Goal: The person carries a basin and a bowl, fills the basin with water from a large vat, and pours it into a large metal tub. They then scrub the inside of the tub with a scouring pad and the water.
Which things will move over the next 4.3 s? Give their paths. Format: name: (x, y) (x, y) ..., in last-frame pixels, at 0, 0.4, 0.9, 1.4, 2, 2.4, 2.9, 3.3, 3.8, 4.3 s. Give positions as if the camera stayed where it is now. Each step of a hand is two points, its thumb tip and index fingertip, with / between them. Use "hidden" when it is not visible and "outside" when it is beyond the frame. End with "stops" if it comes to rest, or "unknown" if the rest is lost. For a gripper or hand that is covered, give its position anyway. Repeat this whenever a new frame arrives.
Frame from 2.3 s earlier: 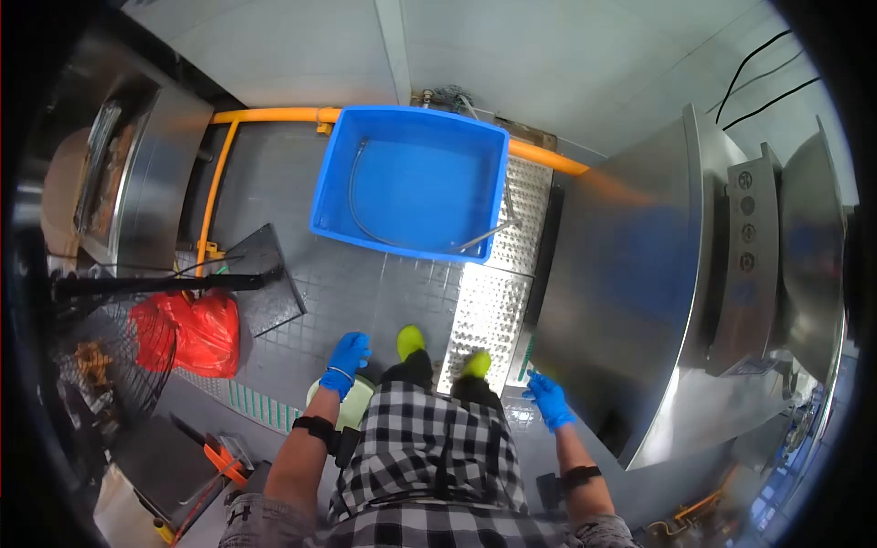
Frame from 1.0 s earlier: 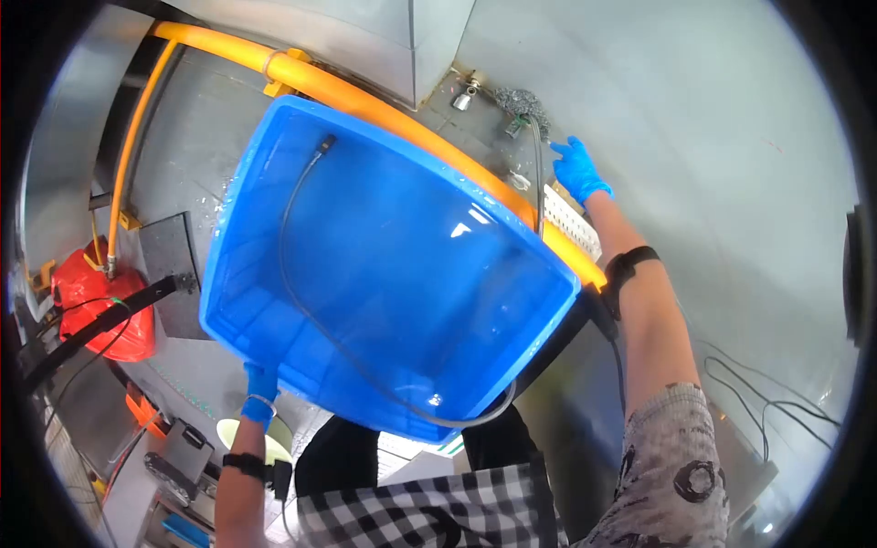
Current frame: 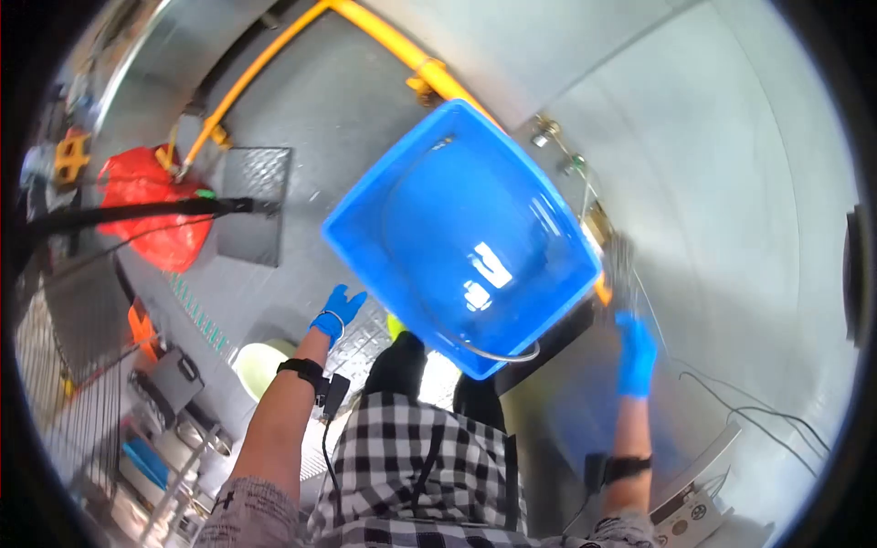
light green plastic basin: (267, 371) (267, 371) (267, 371) (267, 371) (267, 371) (276, 375) (266, 446) (269, 526) outside outside
steel wool scouring pad: (619, 274) (547, 449) (530, 420) (256, 514) (281, 440) (297, 406) (302, 466) outside outside outside
left hand: (361, 296)/(346, 283) (271, 444)/(272, 442) (284, 506)/(288, 497) (256, 509)/(269, 500) (279, 434)/(282, 431) (296, 402)/(299, 398) (298, 462)/(295, 456) (295, 546)/(290, 538) outside outside
right hand: (634, 324)/(624, 320) (558, 437)/(560, 438) (534, 428)/(539, 411) (276, 540)/(254, 523) (288, 380)/(285, 368) (266, 334)/(274, 326) (242, 412)/(248, 407) (243, 487)/(249, 485) (226, 529)/(230, 527) (210, 533)/(213, 531)

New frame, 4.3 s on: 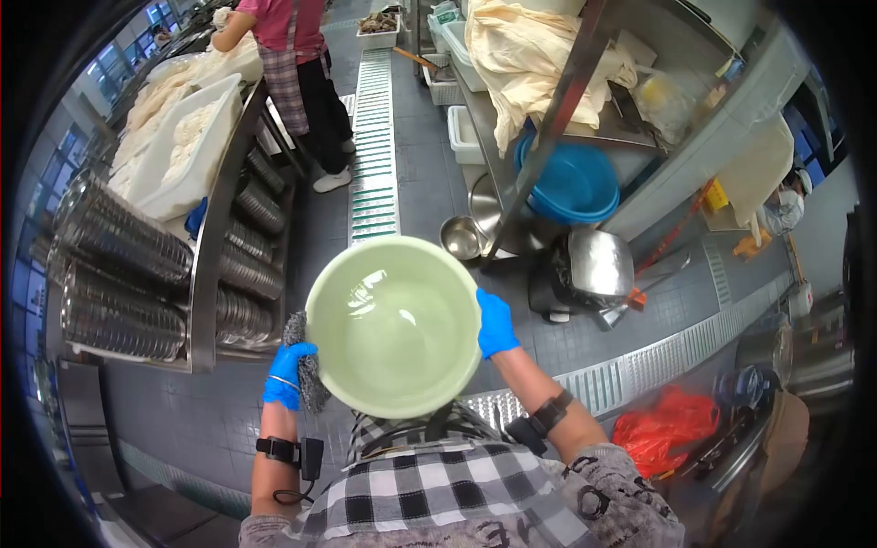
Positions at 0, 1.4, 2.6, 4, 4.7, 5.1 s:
light green plastic basin: (393, 326) (376, 70) (372, 3) outside outside outside
steel wool scouring pad: (304, 363) (326, 74) (344, 3) outside outside outside
left hand: (311, 350)/(315, 336) (332, 66)/(335, 67) outside/(349, 0) outside outside outside
right hand: (473, 295)/(470, 303) (433, 64)/(427, 69) outside/(402, 3) outside outside outside

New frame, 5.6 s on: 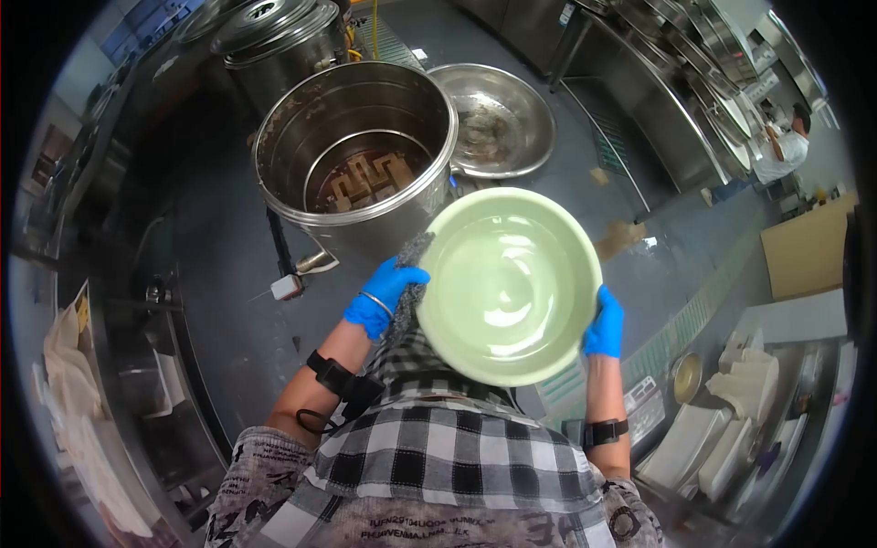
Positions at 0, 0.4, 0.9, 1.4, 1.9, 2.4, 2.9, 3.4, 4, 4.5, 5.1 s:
light green plastic basin: (510, 286) (557, 228) (583, 187) (588, 175) (570, 150) (560, 127) (567, 120) (566, 112) (566, 94) (569, 96) (552, 70)
steel wool scouring pad: (408, 285) (482, 223) (529, 185) (540, 186) (529, 165) (530, 144) (538, 136) (536, 123) (534, 112) (542, 111) (541, 98)
left hand: (427, 275)/(432, 251) (497, 215)/(495, 203) (546, 176)/(528, 169) (549, 182)/(535, 177) (532, 154)/(525, 152) (531, 135)/(528, 136) (537, 126)/(536, 129) (540, 113)/(533, 115) (533, 103)/(527, 101) (543, 102)/(534, 101) (539, 84)/(527, 82)
right hand: (602, 287)/(589, 280) (634, 236)/(622, 232) (642, 190)/(631, 190) (631, 162)/(623, 164) (605, 136)/(598, 141) (585, 109)/(582, 115) (590, 100)/(589, 106) (593, 99)/(588, 104) (590, 76)/(587, 79) (595, 80)/(588, 85) (569, 41)/(559, 47)

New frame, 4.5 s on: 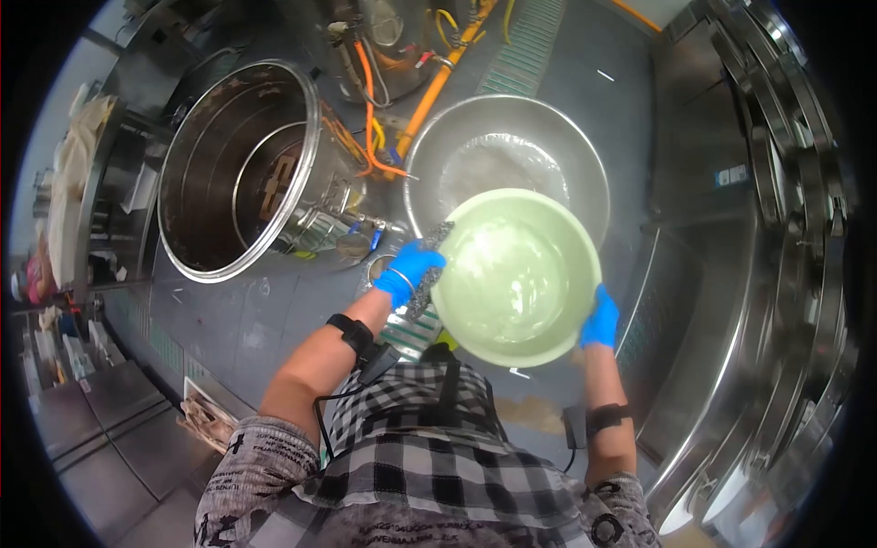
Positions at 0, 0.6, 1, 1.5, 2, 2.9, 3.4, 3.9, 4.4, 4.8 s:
light green plastic basin: (515, 277) (383, 246) (207, 248) (181, 250) (198, 247) (191, 272) (188, 204) (193, 186) (161, 182) (166, 183)
steel wool scouring pad: (429, 269) (268, 285) (155, 304) (148, 312) (142, 314) (127, 318) (136, 248) (156, 201) (161, 165) (138, 235)
left hand: (441, 259)/(444, 246) (276, 265)/(284, 246) (154, 285)/(157, 267) (144, 293)/(148, 289) (141, 296)/(145, 290) (127, 300)/(123, 284) (128, 227)/(135, 228) (157, 182)/(160, 173) (156, 175)/(151, 170) (131, 215)/(128, 203)
right hand: (599, 286)/(587, 282) (534, 207)/(513, 202) (283, 173)/(278, 176) (216, 183)/(217, 184) (355, 145)/(342, 146) (365, 239)/(366, 240) (462, 317)/(462, 312) (489, 343)/(488, 343) (526, 326)/(524, 321) (533, 335)/(531, 330)

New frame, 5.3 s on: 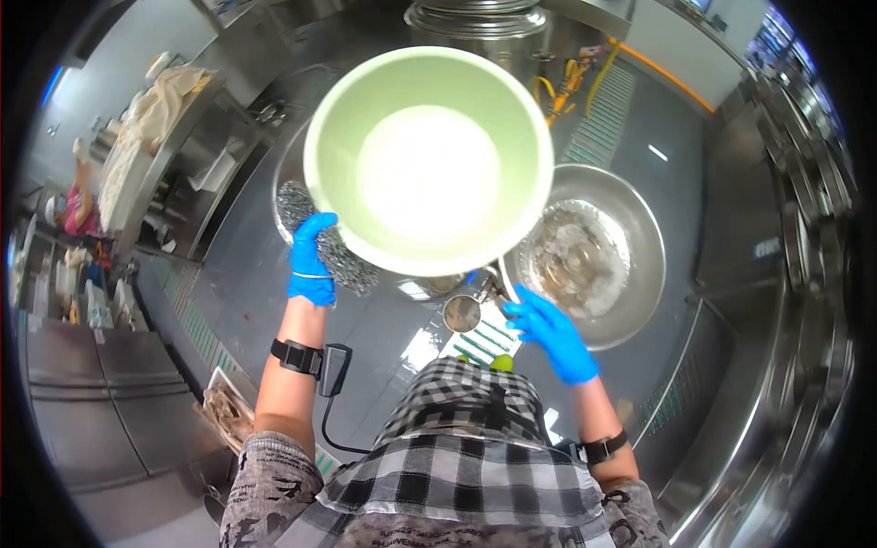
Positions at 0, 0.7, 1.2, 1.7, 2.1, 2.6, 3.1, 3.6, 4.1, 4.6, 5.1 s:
light green plastic basin: (429, 162) (653, 292) (691, 292) (685, 277) (684, 272) (621, 300) (631, 295) (642, 272) (596, 242) (629, 260) (662, 382)
steel wool scouring pad: (329, 242) (558, 298) (689, 230) (643, 296) (635, 241) (539, 324) (549, 336) (578, 358) (571, 357) (561, 337) (572, 331)
large stainless steel tub: (582, 258) (582, 258) (582, 258) (582, 258) (582, 258) (582, 258) (582, 258) (571, 279) (570, 278) (583, 265) (591, 271)
left hand: (329, 217)/(335, 203) (575, 286)/(576, 286) (702, 254)/(717, 254) (650, 305)/(669, 298) (642, 247)/(653, 243) (541, 315)/(535, 309) (552, 329)/(551, 328) (585, 358)/(584, 356) (578, 357)/(575, 353) (567, 337)/(565, 334) (581, 333)/(581, 335)
right hand: (533, 311)/(523, 293) (662, 362)/(657, 352) (714, 358)/(707, 351) (702, 339)/(700, 333) (698, 330)/(696, 324) (633, 318)/(638, 319) (636, 307)/(639, 308) (635, 284)/(639, 281) (606, 258)/(610, 254) (640, 290)/(647, 274) (643, 400)/(642, 400)

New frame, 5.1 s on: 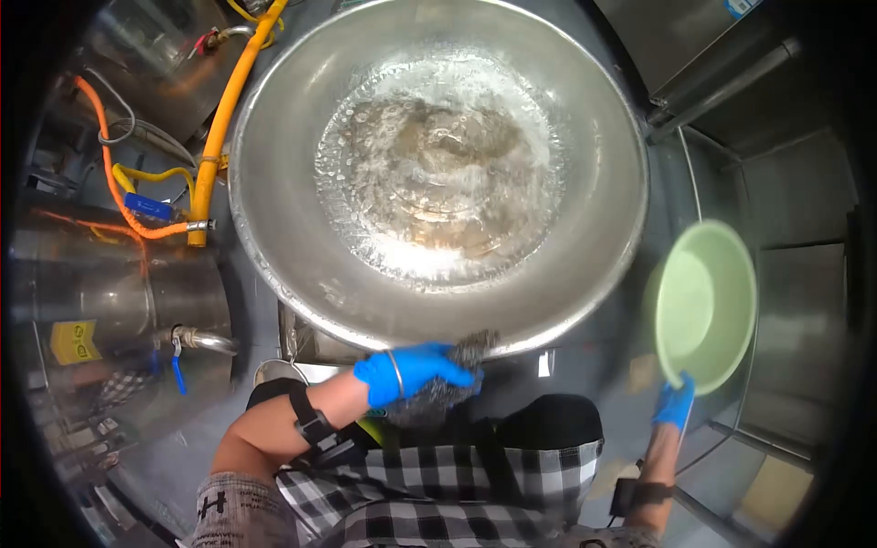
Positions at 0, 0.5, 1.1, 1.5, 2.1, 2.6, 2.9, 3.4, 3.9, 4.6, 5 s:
light green plastic basin: (703, 307) (639, 389) (631, 390) stops
steel wool scouring pad: (445, 379) (424, 269) (555, 278) (562, 297) (544, 315) (523, 236) (390, 259) (452, 356) (420, 310) (523, 260) (562, 233)
large stainless steel tub: (438, 171) (438, 171) (438, 171) (446, 182) (469, 203) (459, 208) (451, 202) (441, 201) (459, 199) (457, 159) (451, 158)
left hand: (471, 376)/(481, 365) (442, 256)/(443, 245) (331, 272)/(291, 267) (312, 286)/(306, 277) (328, 265)/(322, 256) (331, 267)/(327, 262) (288, 283)/(321, 275) (264, 310)/(307, 298) (349, 280)/(358, 276) (363, 243)/(368, 240) (321, 226)/(324, 225)
right hand: (686, 371)/(684, 367) (613, 419)/(606, 434) (594, 291)/(569, 268) (586, 310)/(576, 291) (548, 314)/(546, 311) (527, 243)/(523, 212) (392, 245)/(396, 236) (464, 387)/(449, 329) (437, 343)/(418, 301) (537, 267)/(515, 252) (569, 238)/(555, 230)

